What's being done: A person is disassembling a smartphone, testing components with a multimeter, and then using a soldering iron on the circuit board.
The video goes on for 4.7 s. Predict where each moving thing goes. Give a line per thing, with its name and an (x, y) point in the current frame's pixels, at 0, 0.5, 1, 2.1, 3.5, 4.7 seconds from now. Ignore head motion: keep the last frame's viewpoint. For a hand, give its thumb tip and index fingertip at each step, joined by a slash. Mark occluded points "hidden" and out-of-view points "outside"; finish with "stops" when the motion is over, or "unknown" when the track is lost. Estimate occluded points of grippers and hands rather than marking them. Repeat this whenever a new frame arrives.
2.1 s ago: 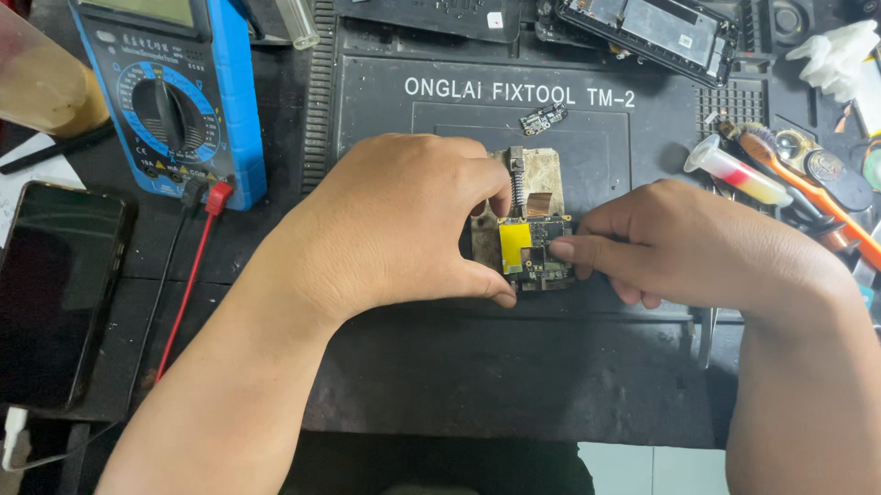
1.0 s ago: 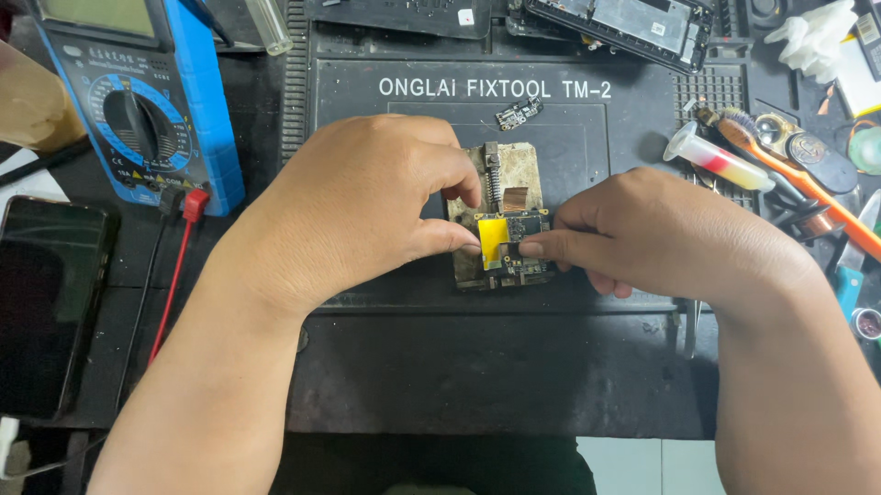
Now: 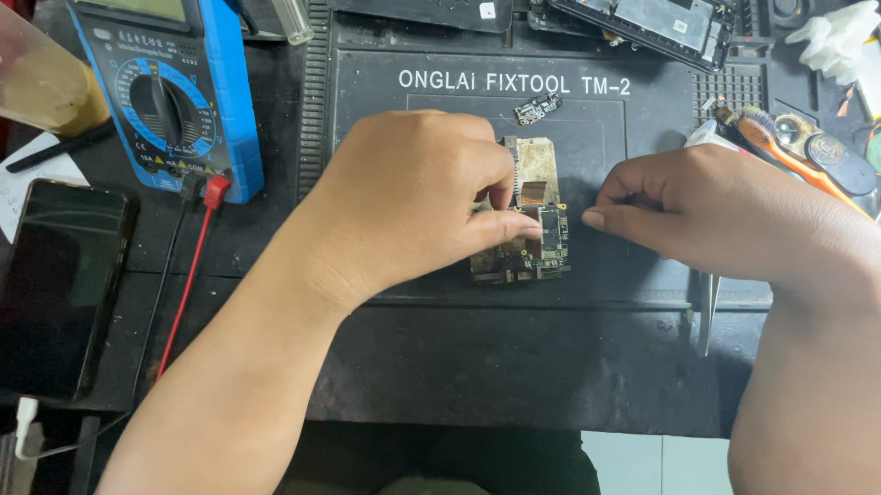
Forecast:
metal spring-clamp PCB holder: (523, 201) (523, 201) (523, 201) (507, 218) (509, 216) (516, 220)
left hand: (538, 240)/(488, 222) (544, 240)/(500, 245) (550, 236)/(504, 249) (486, 235)/(494, 249) (481, 174)/(488, 172) (480, 233)/(495, 209)
right hand: (594, 219)/(622, 248) (569, 232)/(618, 289) (561, 222)/(612, 276) (567, 264)/(565, 270) (607, 257)/(614, 250) (505, 279)/(586, 207)

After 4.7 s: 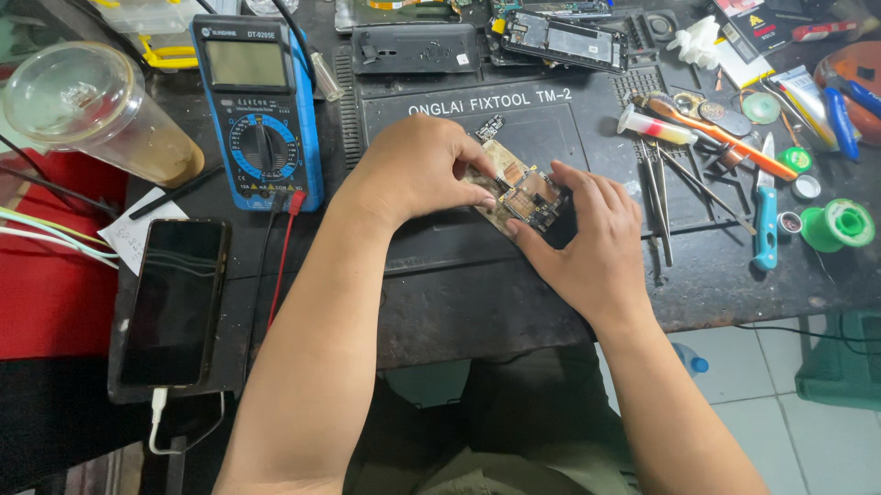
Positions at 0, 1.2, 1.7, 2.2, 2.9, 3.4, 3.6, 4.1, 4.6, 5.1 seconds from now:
phone motherboard with copper foil: (534, 197) (533, 199) (532, 196) (553, 149) (565, 93) (584, 88) (556, 145) (548, 173) stops
metal spring-clamp PCB holder: (509, 187) (510, 193) (511, 189) (511, 191) (511, 193) (469, 242) (438, 278) (428, 304) (603, 355) (877, 342)
left hand: (485, 206)/(492, 187) (499, 199)/(511, 187) (499, 195)/(503, 184) (502, 205)/(501, 182) (486, 181)/(485, 164) (441, 267)/(431, 262) (419, 315)/(409, 293) (392, 336)/(390, 320) (536, 362)/(535, 343) (523, 327)/(518, 307)
right hand: (510, 236)/(555, 173) (515, 224)/(550, 193) (520, 218)/(554, 188) (547, 185)/(568, 137) (560, 131)/(583, 71) (571, 121)/(595, 51) (555, 175)/(560, 107) (541, 229)/(548, 171) (624, 416)/(624, 325) (850, 398)/outside

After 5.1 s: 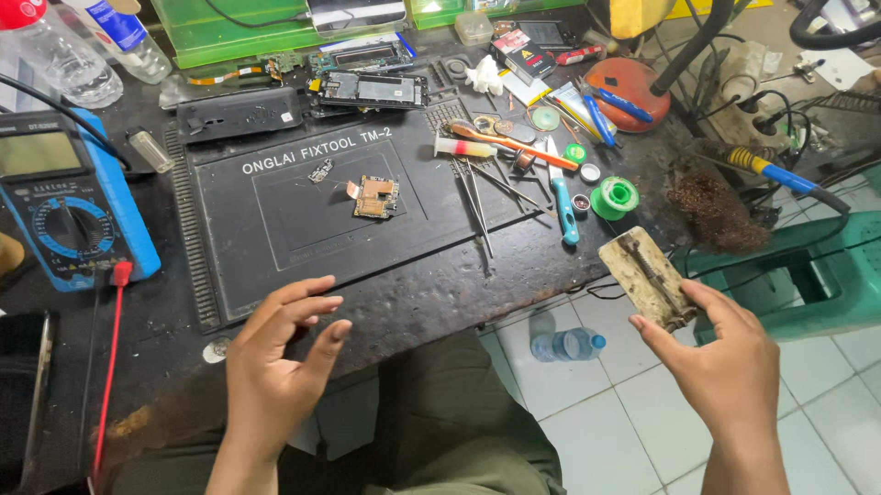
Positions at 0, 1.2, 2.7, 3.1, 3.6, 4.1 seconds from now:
phone motherboard with copper foil: (376, 198) (376, 198) (376, 198) (376, 198) (372, 202) (364, 211)
metal spring-clamp PCB holder: (650, 279) (635, 213) hidden (561, 214) hidden hidden
left hand: (345, 332)/(343, 316) (299, 336)/(308, 325) (328, 316)/(349, 321) (299, 112)/(299, 118) (309, 146)/(318, 170) (277, 144)/(295, 176)
right hand: (643, 329)/(686, 294) (613, 234)/(664, 232) (557, 183)/(547, 202) (362, 149)/(378, 140) (379, 229)/(383, 189) (373, 199)/(375, 201)

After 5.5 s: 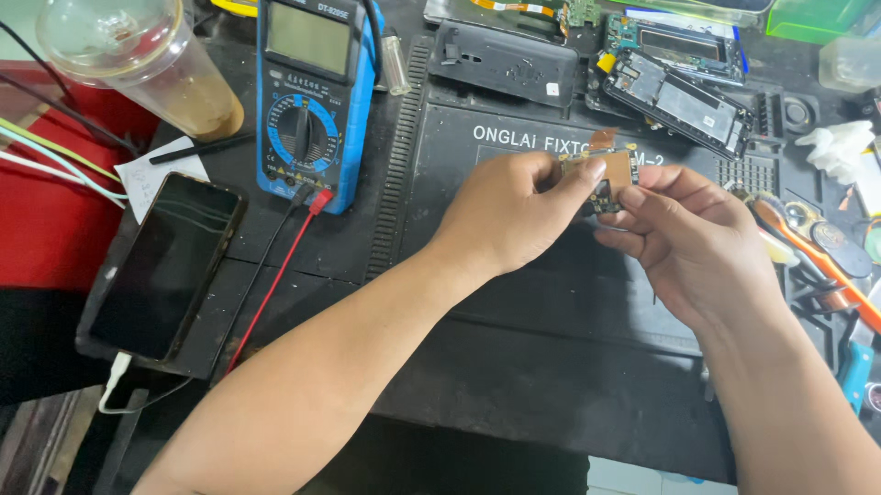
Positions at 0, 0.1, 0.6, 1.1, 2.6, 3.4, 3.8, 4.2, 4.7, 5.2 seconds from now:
phone motherboard with copper foil: (603, 179) (600, 180) (614, 197) (616, 211) (629, 202) (616, 203) (626, 198) (633, 209) (677, 212) (660, 217)
left hand: (597, 169)/(551, 226) (595, 169)/(534, 224) (613, 171)/(604, 227) (639, 264)/(624, 196) (623, 211)/(641, 193) (600, 184)/(610, 185) (586, 189)/(613, 195) (640, 190)/(623, 203) (633, 275)/(640, 156) (621, 216)/(599, 229)
right hand: (631, 201)/(636, 195) (633, 197)/(634, 192) (638, 218)/(645, 200) (632, 207)/(646, 218) (635, 207)/(659, 219) (633, 204)/(642, 216) (649, 230)/(680, 153) (643, 194)/(639, 225) (666, 184)/(649, 211) (648, 196)/(640, 208)

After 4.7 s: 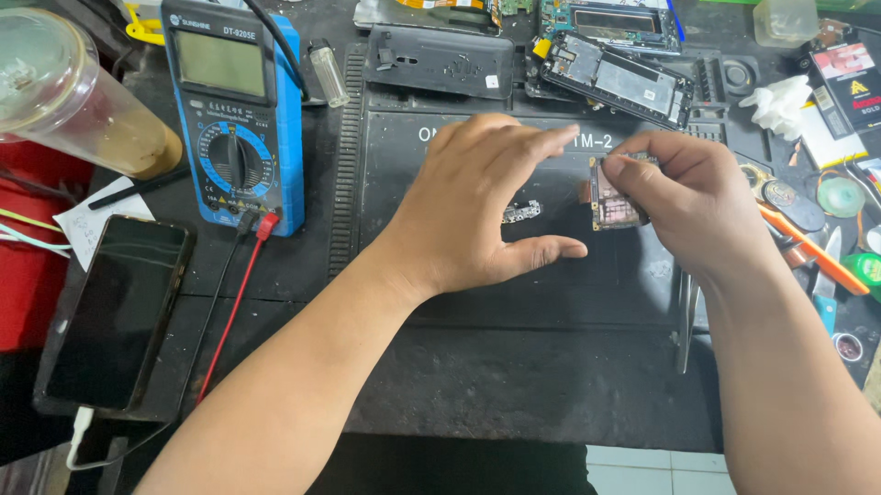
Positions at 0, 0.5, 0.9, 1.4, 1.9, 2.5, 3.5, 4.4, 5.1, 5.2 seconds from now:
phone motherboard with copper foil: (622, 193) (608, 200) (608, 204) (614, 203) (615, 201) (596, 226) (596, 224) (556, 240) stops
small phone sub-board: (520, 212) (520, 212) (520, 212) (520, 212) (520, 212) (520, 212) (492, 224) (445, 228) stops
blue multimeter's rotary dial: (234, 159) (234, 159) (234, 159) (234, 159) (234, 159) (234, 159) (234, 159) (234, 159) (220, 153) (208, 163)
left hand: (583, 262)/(574, 142) (561, 206)/(547, 220) (553, 208)/(551, 220) (556, 219)/(543, 230) (517, 204)/(529, 199) (456, 178)/(520, 180) (460, 242)/(530, 201) (297, 210)/(270, 173) (229, 150)/(239, 233) (213, 161)/(263, 230)
right hand: (608, 165)/(596, 195) (593, 180)/(588, 193) (596, 181)/(591, 199) (594, 183)/(596, 194) (595, 188)/(597, 203) (612, 190)/(628, 191) (607, 264)/(598, 208) (616, 162)/(616, 198) (486, 406)/(486, 392) (485, 399)/(484, 382)

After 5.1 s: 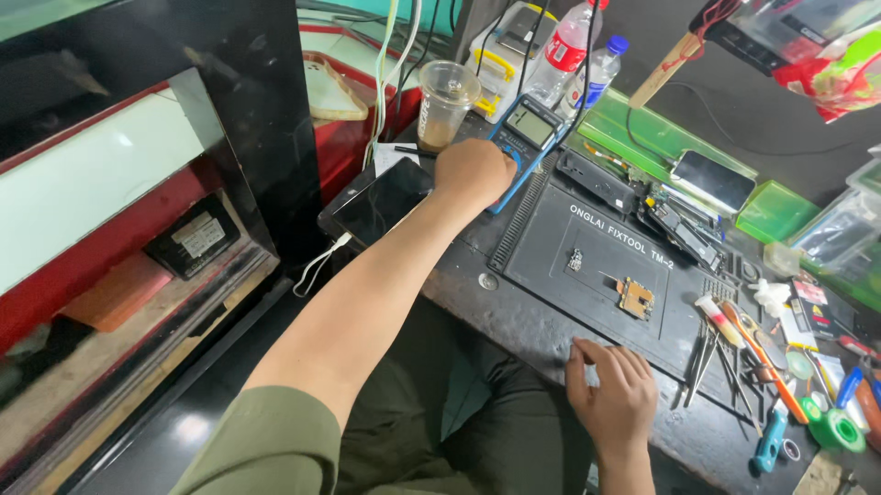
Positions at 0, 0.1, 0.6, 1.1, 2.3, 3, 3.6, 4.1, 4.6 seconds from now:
red multimeter probe lead: (503, 222) (503, 222) (503, 222) (503, 222) (440, 251) (428, 286) (495, 312) (533, 345) (593, 396)
black multimeter probe lead: (422, 234) (422, 234) (422, 234) (422, 234) (429, 242) (405, 281) (381, 323) (415, 302) (462, 272)
left hand: (508, 163)/(488, 201) (505, 163)/(504, 205) (489, 181)/(500, 157) (507, 181)/(496, 167) (378, 310)/(377, 293) (369, 370)/(371, 367) (376, 401)/(385, 401) unknown
right hand: (578, 357)/(577, 351) (579, 352)/(579, 345) (585, 349)/(584, 339) (588, 348)/(588, 341) (375, 337)/(382, 322) (384, 360)/(382, 360) (428, 376)/(416, 350) unknown

